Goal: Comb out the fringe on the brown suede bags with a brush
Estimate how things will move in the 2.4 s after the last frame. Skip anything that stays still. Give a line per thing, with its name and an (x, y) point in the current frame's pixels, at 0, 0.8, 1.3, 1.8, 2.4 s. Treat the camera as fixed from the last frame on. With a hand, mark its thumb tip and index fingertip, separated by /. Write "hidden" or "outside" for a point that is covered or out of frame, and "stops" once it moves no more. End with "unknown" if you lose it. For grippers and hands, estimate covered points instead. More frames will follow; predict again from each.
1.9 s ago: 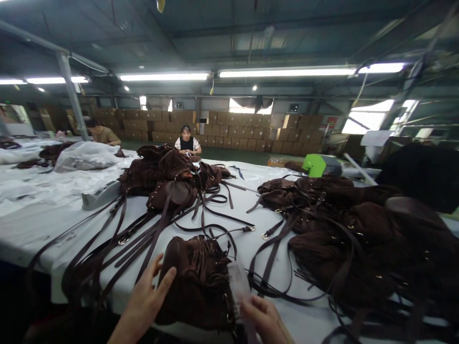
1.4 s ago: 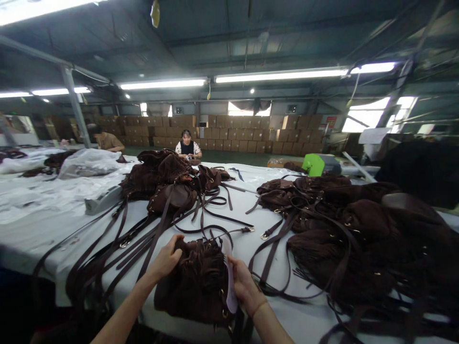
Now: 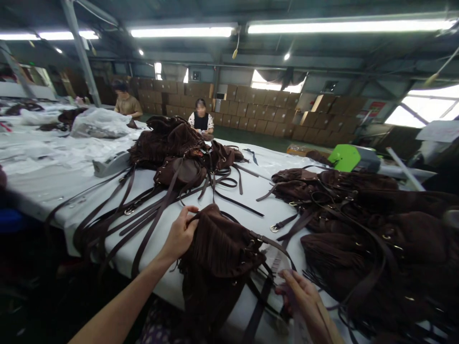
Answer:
brown suede fringed bag: (219, 262) (217, 261) (220, 250) stops
pale lilac plastic comb: (280, 272) (241, 266) (214, 262) (181, 255) (172, 284)
left hand: (198, 220)/(196, 213) (200, 222)/(201, 220) (197, 259)/(186, 250) (188, 271)/(190, 285) (167, 263)/(187, 242)

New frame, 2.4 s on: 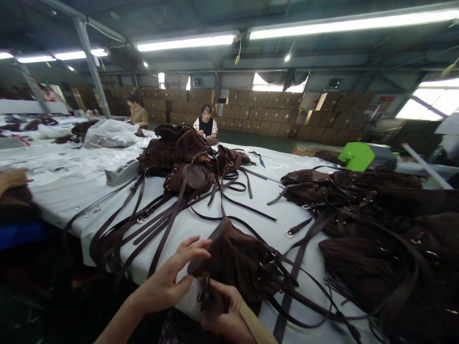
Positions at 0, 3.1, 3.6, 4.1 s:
brown suede fringed bag: (239, 260) (208, 237) stops
pale lilac plastic comb: (192, 297) (224, 264) (222, 256) (189, 247)
left hand: (186, 274)/(205, 252) (201, 263)/(190, 250) (205, 267)/(208, 274) (201, 255)/(201, 267)
right hand: (196, 321)/(190, 287) (231, 270)/(230, 251) (230, 265)/(229, 246) (197, 272)/(194, 249)

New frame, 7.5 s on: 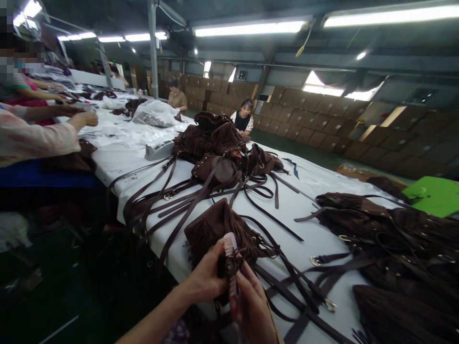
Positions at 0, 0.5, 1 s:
brown suede fringed bag: (219, 236) (221, 240) (222, 245)
pale lilac plastic comb: (231, 260) (246, 263) (262, 267)
left hand: (232, 281)/(233, 242) (240, 247)/(238, 257) (219, 251)/(216, 262)

